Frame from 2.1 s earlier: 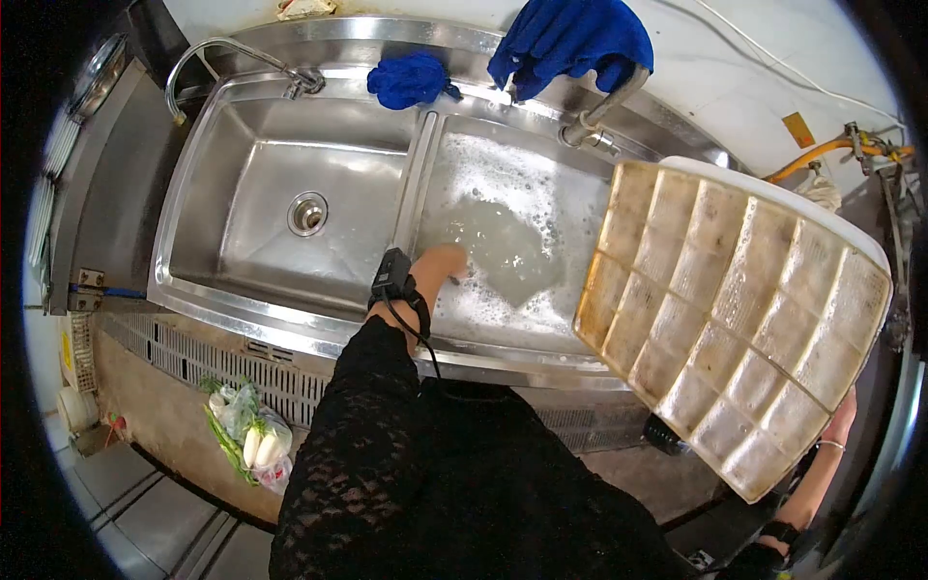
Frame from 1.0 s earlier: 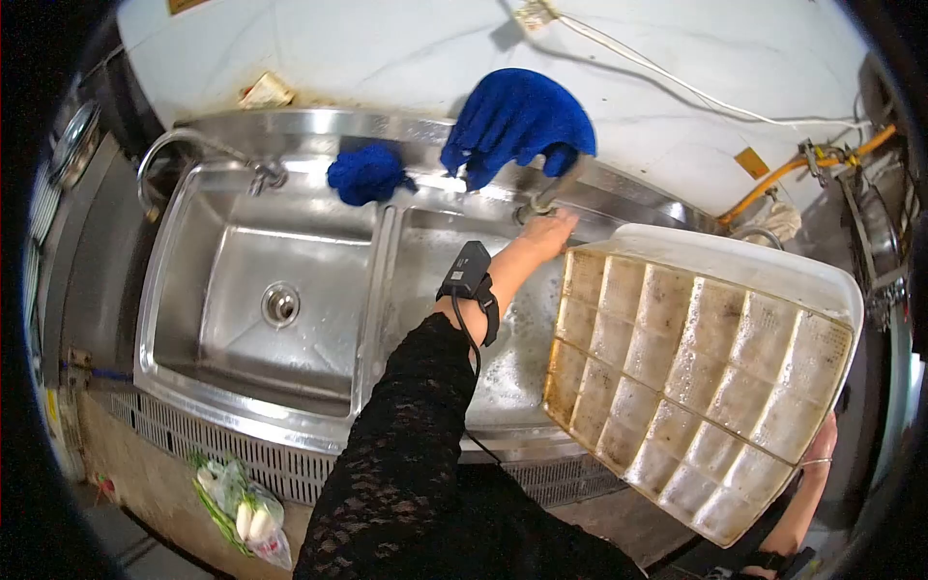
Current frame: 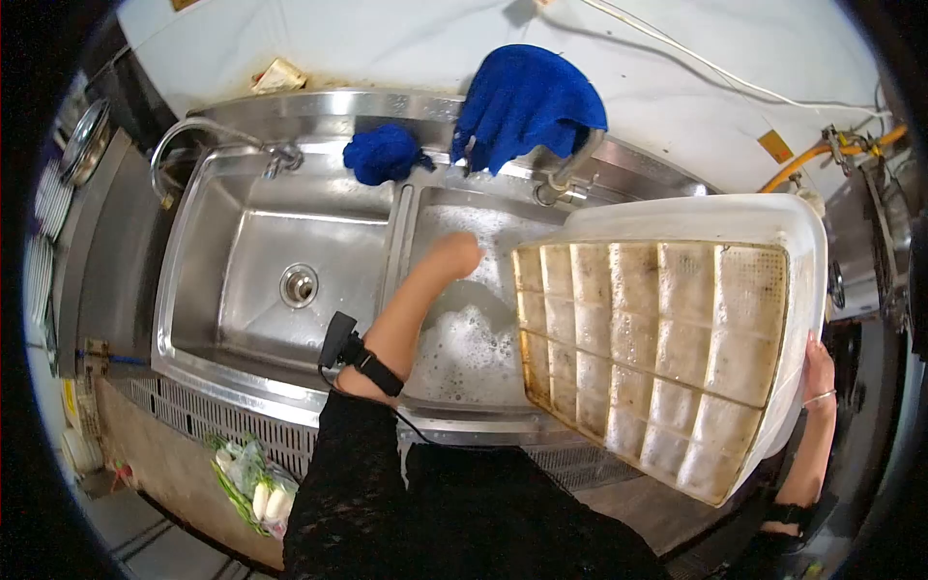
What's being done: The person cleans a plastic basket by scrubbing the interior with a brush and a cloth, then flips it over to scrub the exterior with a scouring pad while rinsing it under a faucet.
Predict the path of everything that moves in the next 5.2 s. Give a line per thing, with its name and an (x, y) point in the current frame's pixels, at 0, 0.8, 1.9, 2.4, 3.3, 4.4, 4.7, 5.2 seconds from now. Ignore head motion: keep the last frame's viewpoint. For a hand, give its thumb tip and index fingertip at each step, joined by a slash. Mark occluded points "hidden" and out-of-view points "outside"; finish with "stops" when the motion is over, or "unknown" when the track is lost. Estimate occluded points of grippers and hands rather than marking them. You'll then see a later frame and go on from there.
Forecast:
large stained white plastic basket: (664, 345) (636, 307) (647, 333) (642, 333) (636, 324) (650, 342) (669, 346) (679, 350)
steel wool scouring pad: hidden hidden (614, 254) (603, 250) (636, 261) (674, 246) (664, 239) (719, 270)
left hand: (480, 252)/(469, 253) (449, 354)/(442, 348) (617, 271)/(624, 252) (595, 268)/(599, 247) (627, 271)/(637, 253) (665, 263)/(672, 245) (656, 249)/(661, 237) (707, 275)/(720, 263)
right hand: (813, 332)/(798, 334) (764, 284)/(757, 290) (732, 332)/(741, 298) (728, 329)/(735, 299) (716, 321)/(721, 298) (729, 388)/(733, 361) stops

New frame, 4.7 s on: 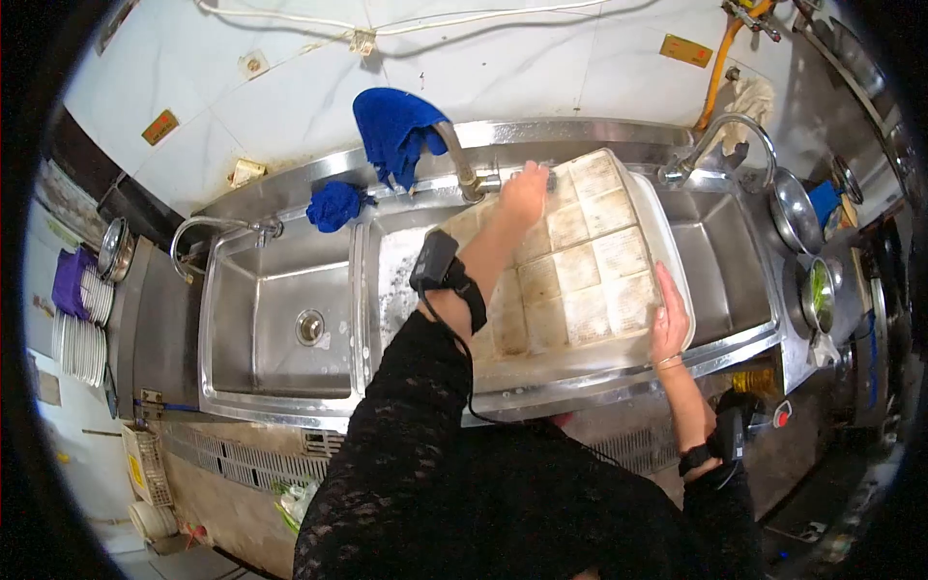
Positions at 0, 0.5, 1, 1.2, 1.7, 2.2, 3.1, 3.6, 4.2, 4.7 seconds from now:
large stained white plastic basket: (560, 271) (570, 271) (588, 269) (585, 269) (567, 268) (542, 274) (511, 284) (505, 288) (502, 294) (500, 299)
steel wool scouring pad: (547, 178) (615, 181) (639, 214) (642, 214) (639, 236) (513, 177) (512, 250) (467, 250) (453, 311) (420, 297)
left hand: (542, 191)/(543, 178) (602, 191)/(612, 175) (627, 224)/(638, 210) (624, 230)/(630, 220) (624, 256)/(634, 246) (510, 192)/(512, 181) (499, 263)/(508, 248) (469, 269)/(474, 250) (452, 324)/(453, 306) (418, 310)/(418, 292)
right hand: (663, 303)/(663, 267) (669, 304)/(666, 269) (658, 308)/(660, 274) (652, 308)/(657, 274) (647, 311)/(651, 276) (641, 310)/(645, 273) (636, 312)/(639, 274) (634, 315)/(636, 275) unknown

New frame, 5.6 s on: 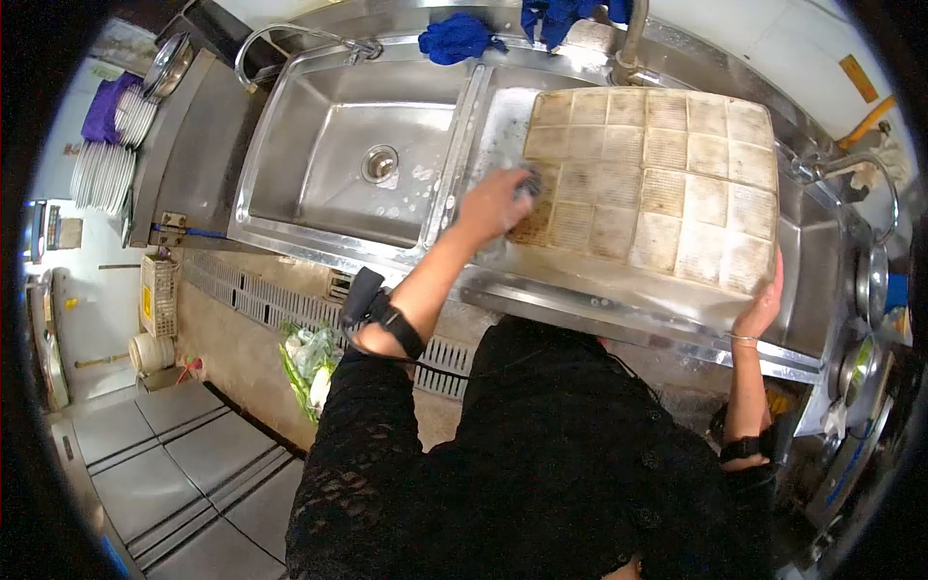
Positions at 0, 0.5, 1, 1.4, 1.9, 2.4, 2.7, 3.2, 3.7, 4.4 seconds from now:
steel wool scouring pad: (529, 183) (540, 217) (525, 232) (515, 230) (551, 231) (503, 154) (528, 154) (527, 181) (523, 193) (514, 232)
left hand: (524, 192)/(520, 173) (529, 221)/(533, 202) (520, 238)/(527, 219) (510, 241)/(521, 220) (533, 239)/(549, 223) (499, 170)/(496, 151) (524, 171)/(525, 156) (514, 187)/(524, 176) (510, 205)/(517, 190) (504, 239)/(505, 226)

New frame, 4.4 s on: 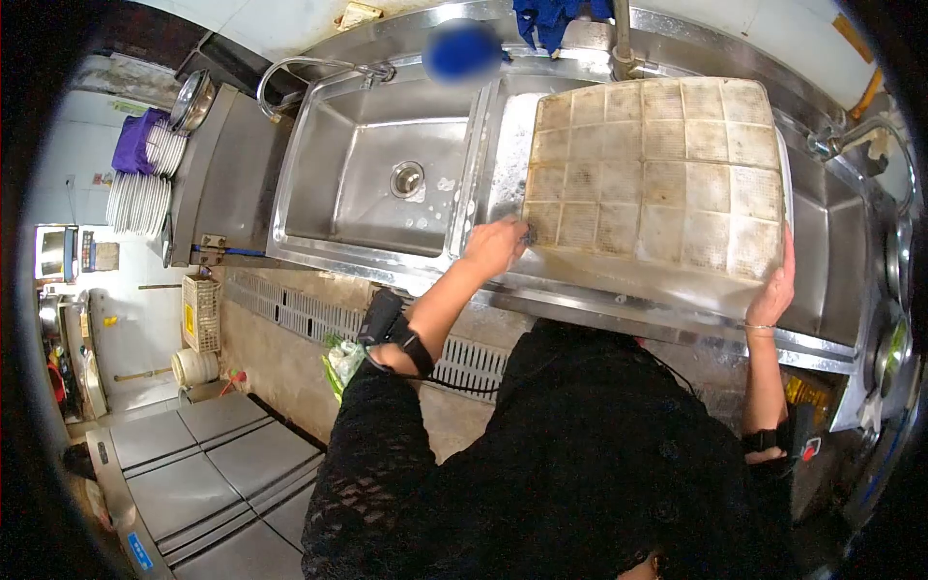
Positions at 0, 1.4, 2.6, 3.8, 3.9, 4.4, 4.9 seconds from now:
large stained white plastic basket: (645, 188) (641, 191) (683, 187) (722, 201) (725, 203) (741, 205) (769, 222)
steel wool scouring pad: (528, 235) (595, 250) (661, 260) (800, 226) (800, 270) (794, 273) (787, 201)
left hand: (519, 242)/(519, 230) (576, 270)/(586, 259) (650, 276)/(669, 258) (789, 222)/(802, 220) (795, 258)/(804, 262) (788, 269)/(797, 270) (784, 203)/(785, 202)
right hand: (783, 265)/(788, 227) (779, 264)/(787, 230) (794, 272)/(797, 235) (778, 280)/(766, 281) (776, 279)/(765, 276) (774, 278)/(759, 272) (785, 283)/(769, 278)

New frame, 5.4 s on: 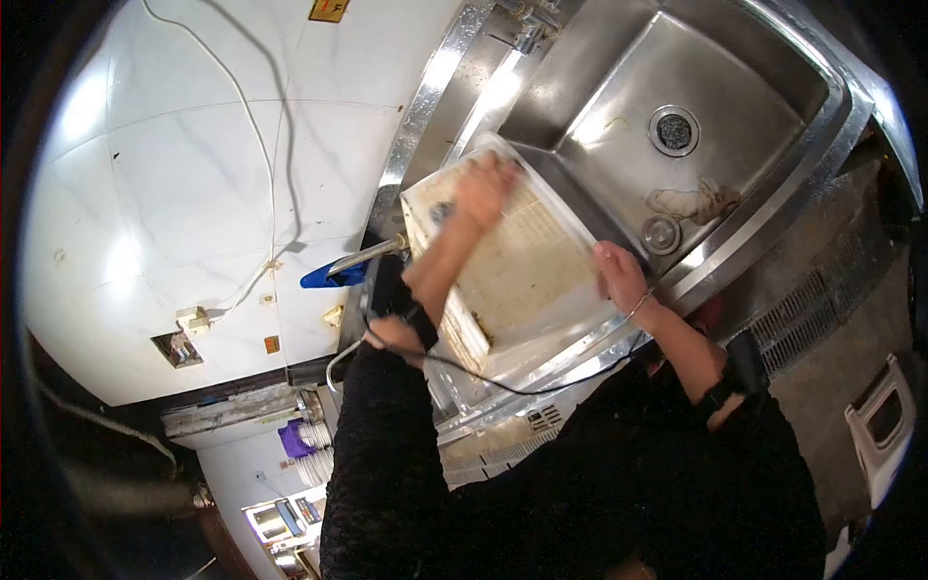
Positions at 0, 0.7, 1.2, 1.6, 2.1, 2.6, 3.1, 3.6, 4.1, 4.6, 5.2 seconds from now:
large stained white plastic basket: (500, 261) (493, 261) (491, 263) (487, 270) (479, 273) (490, 276) (492, 269) (489, 273) (480, 275) (490, 280) (489, 278)
steel wool scouring pad: (508, 171) (474, 279) (444, 270) (450, 277) (463, 356) (398, 307) (399, 278) (414, 247) (399, 209) (403, 207) (398, 243)
left hand: (510, 182)/(515, 170) (474, 295)/(473, 284) (448, 284)/(444, 273) (453, 291)/(447, 282) (467, 374)/(459, 365) (407, 316)/(396, 311) (404, 285)/(402, 276) (423, 256)/(413, 241) (404, 215)/(396, 209) (408, 215)/(401, 207) (406, 252)/(400, 247)
right hand: (596, 248)/(588, 263) (599, 246)/(595, 249) (603, 242)/(599, 246) (599, 240)/(593, 250) (592, 246)/(592, 248) (607, 237)/(607, 240) (604, 233)/(613, 239) (598, 238)/(610, 240) (586, 243)/(604, 249) stops

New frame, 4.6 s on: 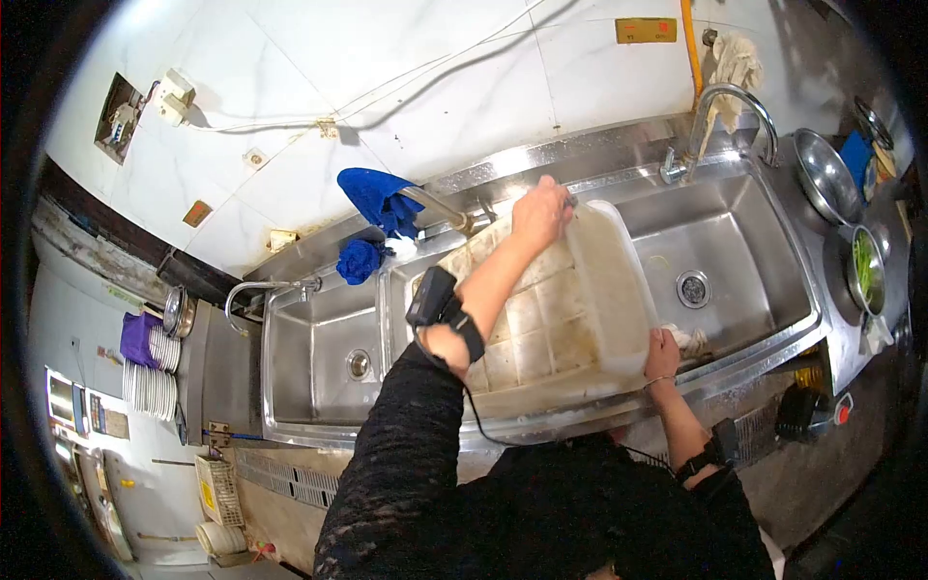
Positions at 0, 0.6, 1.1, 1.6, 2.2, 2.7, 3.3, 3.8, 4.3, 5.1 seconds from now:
large stained white plastic basket: (536, 312) (525, 310) (525, 311) (530, 315) (530, 314) (534, 316) (528, 313) (528, 312) (521, 312) (514, 315)
steel wool scouring pad: (567, 203) (523, 224) (430, 242) (437, 253) (417, 297) (414, 284) (411, 314) (411, 334) (411, 332) (416, 357)
left hand: (567, 212)/(565, 202) (523, 238)/(521, 229) (439, 246)/(433, 240) (442, 264)/(439, 255) (410, 304)/(413, 297) (411, 288)/(410, 283) (410, 313)/(411, 305) (410, 342)/(408, 336) (411, 338)/(409, 331) (415, 364)/(414, 356)

